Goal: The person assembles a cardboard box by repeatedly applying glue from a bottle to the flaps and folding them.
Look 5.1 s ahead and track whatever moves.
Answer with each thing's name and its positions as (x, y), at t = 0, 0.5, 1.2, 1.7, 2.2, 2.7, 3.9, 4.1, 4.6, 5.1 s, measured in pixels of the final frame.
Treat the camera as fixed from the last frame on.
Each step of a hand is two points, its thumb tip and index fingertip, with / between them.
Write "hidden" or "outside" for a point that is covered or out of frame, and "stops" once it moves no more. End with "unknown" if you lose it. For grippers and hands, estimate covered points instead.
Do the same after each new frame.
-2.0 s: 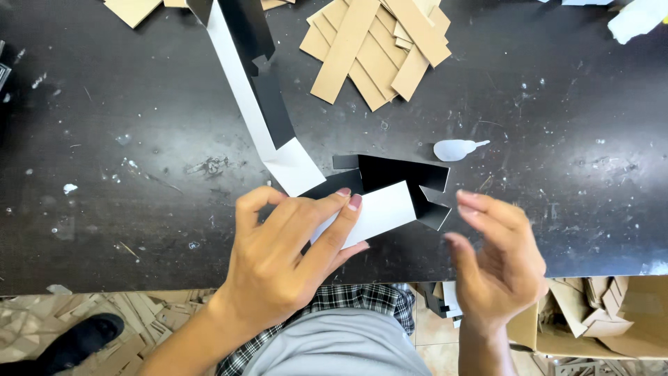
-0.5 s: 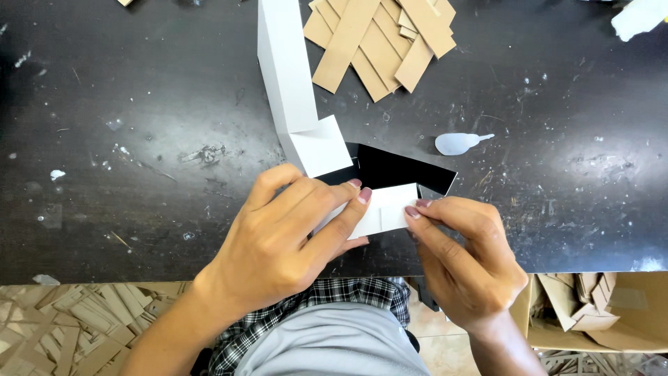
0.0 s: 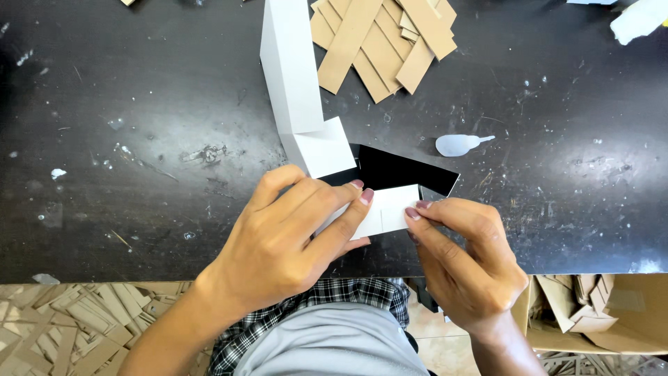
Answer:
black and white cardboard box: (332, 162) (331, 161) (333, 179) (294, 150) (258, 145) (254, 153) (247, 143) (265, 135) (280, 132) (274, 131)
left hand: (373, 225)/(364, 199) (374, 229)/(364, 199) (349, 240)/(370, 223) (361, 247)/(359, 209) (328, 240)/(378, 204) (346, 237)/(388, 161) (275, 251)/(292, 208) (204, 251)/(209, 232) (301, 225)/(249, 175) (315, 225)/(251, 179)
right hand: (425, 221)/(412, 218) (421, 227)/(407, 217) (388, 246)/(425, 189) (370, 201)/(372, 177) (365, 198)/(364, 180) (368, 196)/(371, 169) (363, 192)/(350, 192) (364, 193)/(351, 199) (336, 217)/(335, 212) (336, 205)/(336, 207)

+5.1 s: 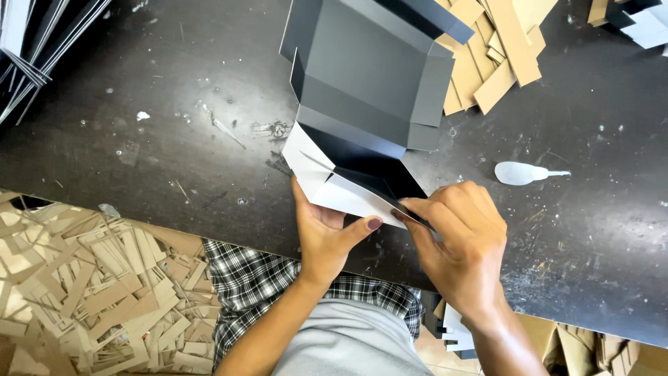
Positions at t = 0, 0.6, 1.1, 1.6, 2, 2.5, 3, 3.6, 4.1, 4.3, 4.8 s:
black and white cardboard box: (360, 120) (365, 120) (362, 121) (352, 126) (353, 130) (328, 127) (355, 142) stops
small white glue bottle: (522, 173) (522, 173) (522, 173) (522, 173) (522, 173) (522, 173) (526, 175) (543, 232) (520, 219) stops
left hand: (376, 218)/(320, 161) (364, 217)/(309, 162) (366, 209)/(318, 171) (358, 207)/(312, 185) (364, 211)/(289, 140) (392, 202)/(381, 165) (417, 200)/(410, 167) (431, 202)/(423, 168) stops
right hand: (404, 204)/(405, 206) (412, 191)/(393, 195) (385, 233)/(390, 216) (377, 224)/(387, 211) (426, 211)/(408, 192) (578, 206)/(564, 173) (509, 178)/(544, 157) (541, 229)/(559, 221) (530, 216)/(518, 214) stops

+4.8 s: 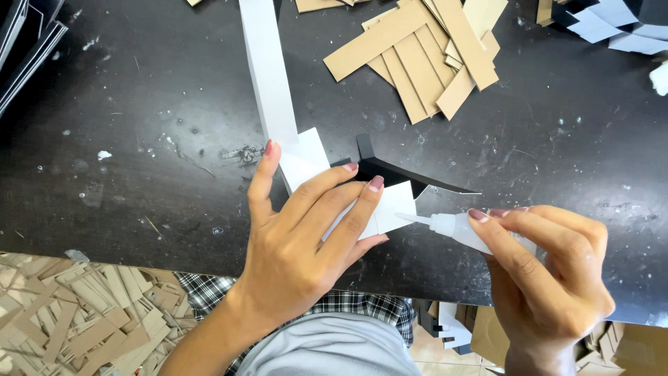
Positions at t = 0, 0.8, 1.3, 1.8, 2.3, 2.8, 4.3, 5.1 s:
black and white cardboard box: (313, 167) (314, 168) (310, 165) (305, 166) (311, 193) (303, 192) (313, 185) (315, 190)
small white glue bottle: (475, 229) (475, 232) (516, 234) (474, 162) stops
left hand: (395, 219)/(378, 187) (396, 224)/(378, 188) (393, 220)/(374, 187) (390, 219)/(371, 190) (392, 255)/(376, 218) (375, 263)/(358, 220) (381, 231)/(367, 208) (370, 241)/(370, 221)
right hand: (487, 218)/(475, 221) (488, 220)/(474, 225) (512, 230)/(538, 217) (465, 168)/(478, 164) (534, 252)/(535, 227) (438, 253)/(424, 247) (426, 253)/(405, 238) (409, 263)/(414, 235)

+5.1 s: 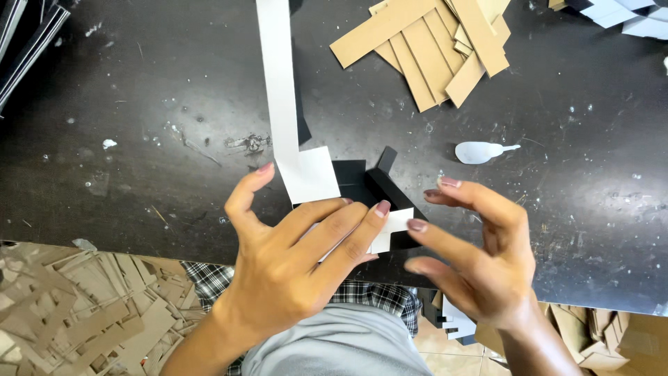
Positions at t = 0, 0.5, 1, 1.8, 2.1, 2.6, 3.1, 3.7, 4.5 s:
black and white cardboard box: (324, 178) (342, 146) (308, 151) (287, 122) (313, 128) (368, 137) (382, 117) (369, 122) (369, 118)
small white glue bottle: (480, 153) (480, 153) (480, 153) (480, 153) (480, 153) (480, 153) (480, 153) (484, 158) (431, 218)
left hand: (380, 228)/(380, 208) (368, 236)/(389, 227) (357, 218)/(362, 215) (230, 190)/(279, 155) (265, 189)/(319, 180) (290, 238)/(329, 214) (310, 218)/(331, 217) (299, 242)/(317, 215) (298, 226)/(318, 209)
right hand: (418, 252)/(423, 224) (399, 244)/(396, 238) (414, 235)/(406, 226) (357, 170)/(391, 82) (389, 189)/(402, 85) (442, 201)/(442, 164) (531, 191)/(595, 169) (471, 164)/(486, 151) (459, 199)/(429, 202)

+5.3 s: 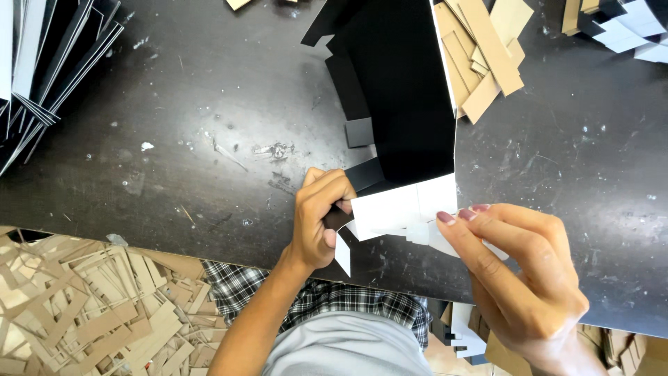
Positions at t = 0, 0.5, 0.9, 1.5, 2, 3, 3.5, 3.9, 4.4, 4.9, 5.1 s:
small white glue bottle: (447, 236) (446, 231) (446, 228) (484, 147) stops
left hand: (328, 235)/(342, 221) (328, 236)/(342, 222) (328, 234)/(341, 222) (324, 242)/(341, 215) (324, 228)/(341, 215) (348, 226)/(349, 223) (354, 224)/(368, 213) (356, 226)/(366, 212) (358, 229)/(369, 215) stops
right hand: (468, 222)/(445, 221) (471, 219)/(446, 220) (474, 216)/(445, 215) (472, 153)/(486, 142) (483, 175)/(547, 132) (393, 217)/(409, 205) (399, 215)/(412, 207) (400, 218)/(412, 211) stops

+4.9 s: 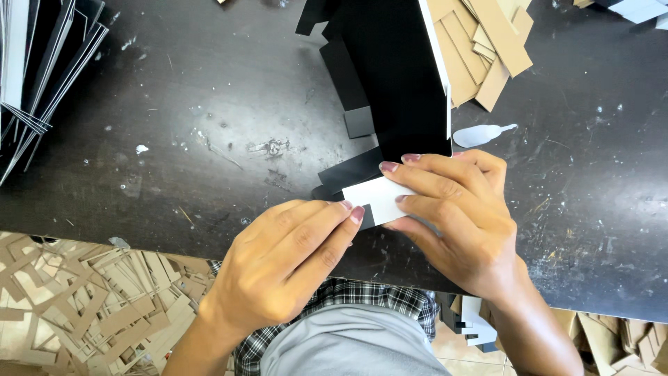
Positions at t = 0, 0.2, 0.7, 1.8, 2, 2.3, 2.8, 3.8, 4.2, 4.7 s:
black and white cardboard box: (389, 131) (390, 129) (391, 134) (292, 209) (286, 226) (271, 220) (281, 250) (346, 247) (314, 206) (320, 176)
left hand: (345, 227)/(356, 217) (346, 232)/(357, 219) (358, 235)/(361, 229) (191, 289)/(221, 250) (157, 298)/(194, 282) (123, 226)/(121, 189) (320, 289)/(263, 233) (314, 326)/(285, 280) (302, 276)/(246, 251) (316, 250)/(264, 224)
right hand: (389, 219)/(403, 211) (389, 221)/(403, 212) (392, 227)/(404, 218) (405, 171)/(423, 158) (357, 165)/(342, 180) (363, 216)/(353, 223) (418, 295)/(358, 276) (343, 316)/(348, 275) (561, 231)/(608, 183) (467, 151)/(502, 112)

